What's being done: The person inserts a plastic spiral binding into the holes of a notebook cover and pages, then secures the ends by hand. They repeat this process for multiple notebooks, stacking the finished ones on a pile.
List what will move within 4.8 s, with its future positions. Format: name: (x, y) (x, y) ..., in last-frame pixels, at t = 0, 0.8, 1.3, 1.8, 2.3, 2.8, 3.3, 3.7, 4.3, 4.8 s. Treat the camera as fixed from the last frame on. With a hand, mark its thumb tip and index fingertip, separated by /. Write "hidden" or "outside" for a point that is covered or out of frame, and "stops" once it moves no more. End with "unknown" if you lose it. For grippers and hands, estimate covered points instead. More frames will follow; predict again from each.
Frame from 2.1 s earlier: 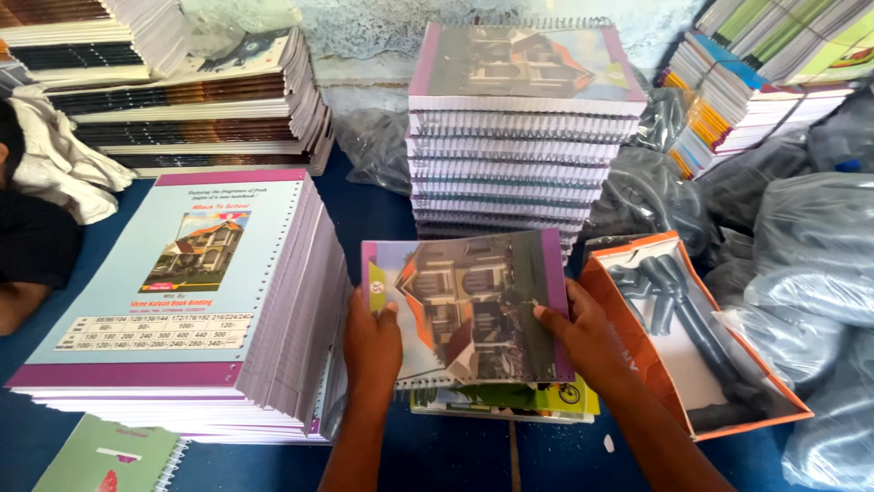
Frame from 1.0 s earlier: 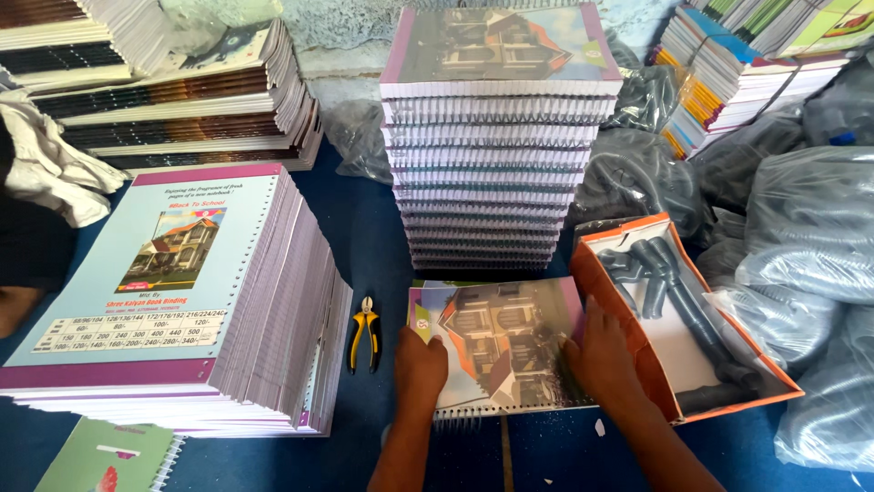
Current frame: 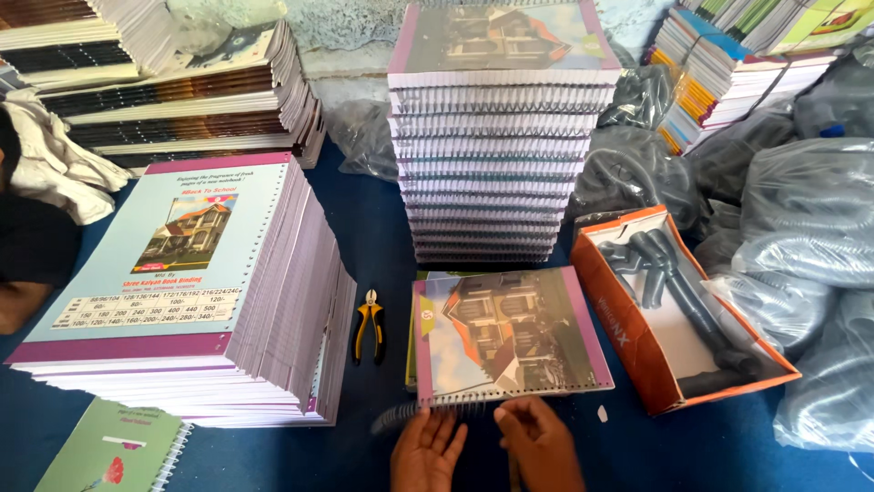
left hand: (421, 412)/(431, 407) (430, 403)/(441, 397) (452, 403)/(470, 402) (431, 412)/(432, 407) (420, 414)/(415, 394) (423, 412)/(423, 402) (416, 394)/(425, 405) (419, 408)/(427, 399) (415, 400)/(432, 399) (418, 399)/(428, 397)
right hand: (499, 414)/(501, 412) (486, 409)/(481, 409) (484, 408)/(481, 414) (491, 407)/(483, 405) (482, 393)/(477, 404) (472, 397)/(475, 412) (489, 411)/(485, 412) (493, 396)/(491, 407) (487, 399)/(483, 401) (475, 408)/(480, 397)

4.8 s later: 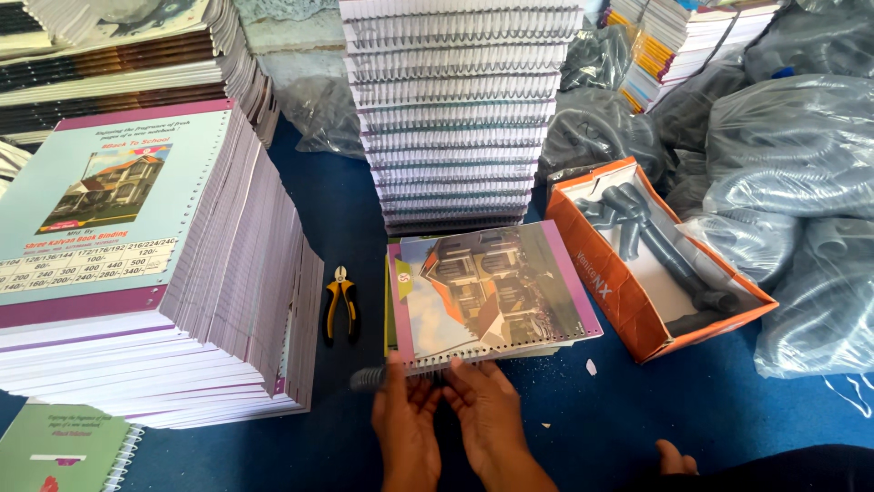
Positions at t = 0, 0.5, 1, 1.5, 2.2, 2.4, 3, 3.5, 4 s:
left hand: (395, 362)/(407, 362) (405, 357)/(405, 374) (404, 360)/(408, 364) (406, 365)/(410, 376) (396, 360)/(409, 362) (418, 371)/(398, 365) (413, 362)/(410, 368) (402, 362)/(409, 369) (412, 373)/(403, 370)
right hand: (460, 364)/(464, 355) (484, 363)/(474, 361) (485, 357)/(483, 366) (481, 353)/(472, 351) (463, 361)/(466, 360) (463, 347)/(462, 366) (472, 358)/(480, 368) (492, 357)/(493, 367) (494, 343)/(478, 367)

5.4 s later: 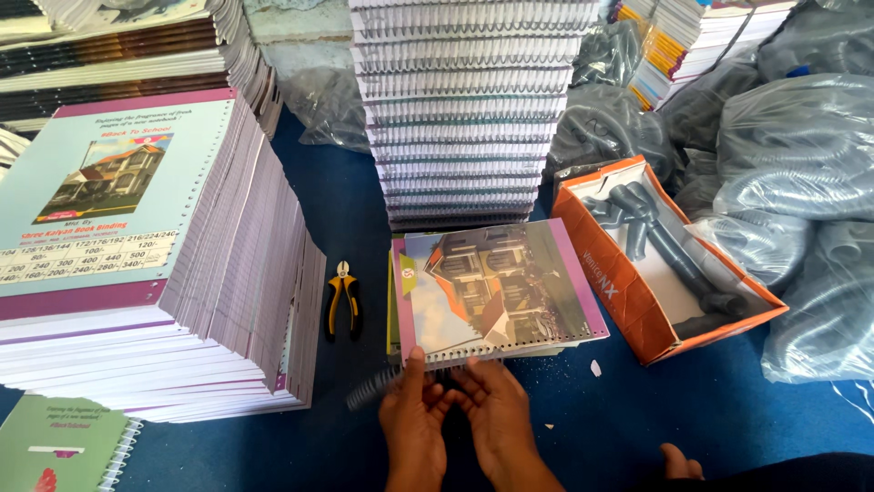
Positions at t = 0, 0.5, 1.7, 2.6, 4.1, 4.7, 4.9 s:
left hand: (415, 354)/(421, 372) (409, 353)/(423, 367) (418, 371)/(408, 355) (420, 354)/(423, 372) (423, 367)/(411, 363) (418, 357)/(421, 367) (413, 352)/(422, 371)
right hand: (477, 359)/(473, 360) (504, 365)/(501, 368) (487, 344)/(483, 365) (500, 355)/(502, 364) (486, 361)/(472, 353) (490, 353)/(481, 351) (489, 358)/(483, 357)

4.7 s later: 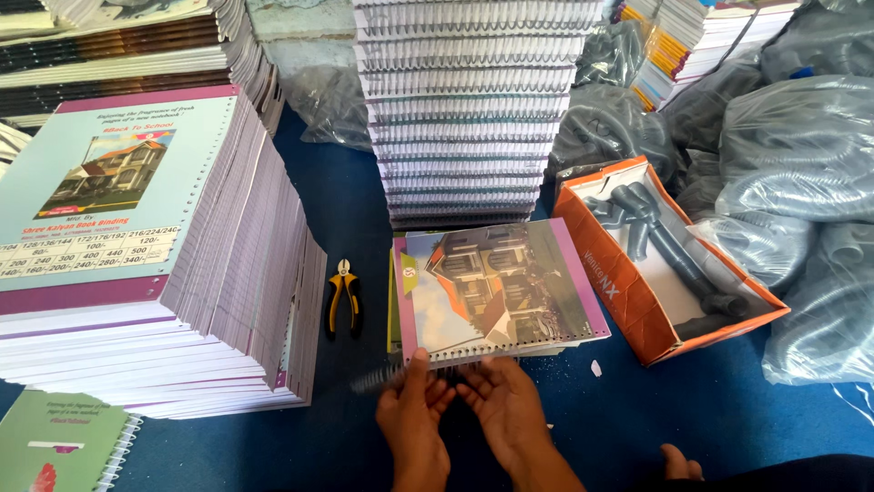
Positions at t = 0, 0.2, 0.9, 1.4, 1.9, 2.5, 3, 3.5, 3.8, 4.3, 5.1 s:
left hand: (419, 355)/(422, 366) (415, 350)/(423, 369) (407, 366)/(416, 359) (408, 351)/(424, 365) (414, 350)/(421, 366) (418, 348)/(429, 360) (421, 350)/(421, 368) (417, 354)/(420, 364) (418, 370)/(410, 356) (408, 367)/(399, 349) (417, 359)/(410, 357)
right hand: (492, 352)/(483, 350) (491, 357)/(485, 356) (520, 345)/(518, 355) (495, 359)/(493, 345) (490, 360)/(490, 349) (500, 346)/(487, 349) (527, 355)/(516, 356) (530, 348)/(515, 361) (535, 331)/(516, 354) (503, 344)/(500, 354) (502, 340)/(488, 351)

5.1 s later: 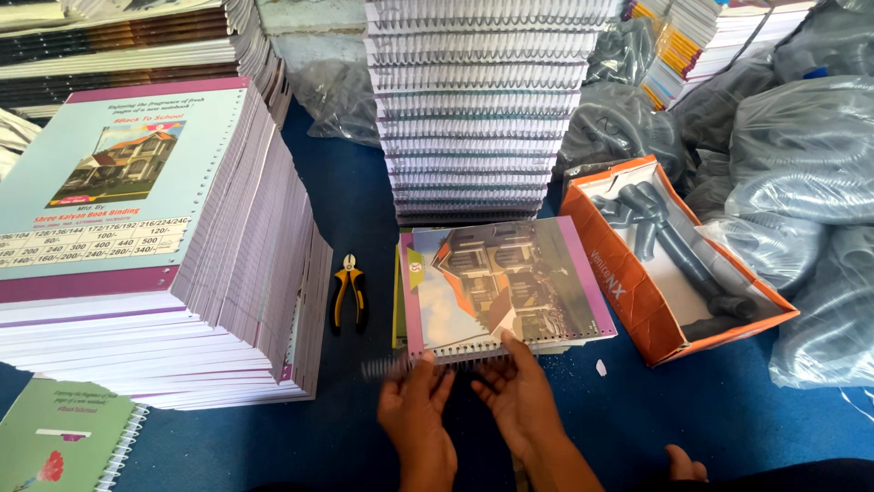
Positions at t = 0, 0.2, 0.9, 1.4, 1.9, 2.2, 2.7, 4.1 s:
left hand: (423, 356)/(417, 354) (420, 346)/(424, 364) (414, 347)/(424, 371) (418, 370)/(405, 351) (411, 356)/(417, 355) (434, 350)/(433, 357) (439, 359)/(437, 359) (423, 371)/(416, 350)
right hand: (508, 339)/(494, 349) (501, 352)/(498, 345) (540, 362)/(533, 358) (540, 331)/(523, 355) (514, 348)/(510, 349) (516, 342)/(504, 342) (512, 338)/(498, 344) (543, 331)/(533, 357)

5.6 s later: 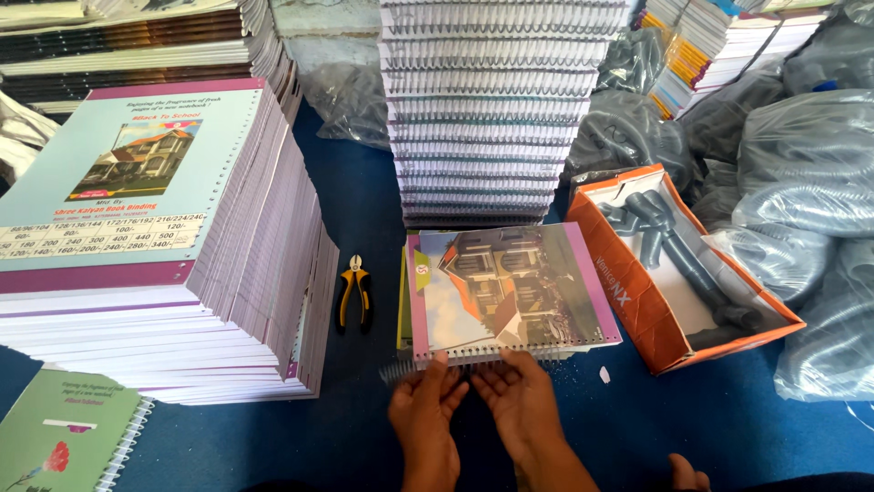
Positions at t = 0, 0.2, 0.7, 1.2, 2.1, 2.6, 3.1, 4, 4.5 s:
left hand: (438, 357)/(436, 364) (420, 347)/(443, 368) (432, 349)/(434, 372) (434, 349)/(434, 373) (426, 345)/(440, 364) (442, 356)/(439, 355) (432, 357)/(426, 351) (426, 346)/(436, 358) (424, 352)/(437, 356)
right hand: (510, 350)/(498, 349) (501, 358)/(503, 345) (538, 345)/(532, 353) (567, 353)/(557, 356) (521, 355)/(510, 348) (516, 348)/(502, 346) (514, 338)/(502, 353) (571, 355)/(559, 356) (565, 333)/(561, 355)

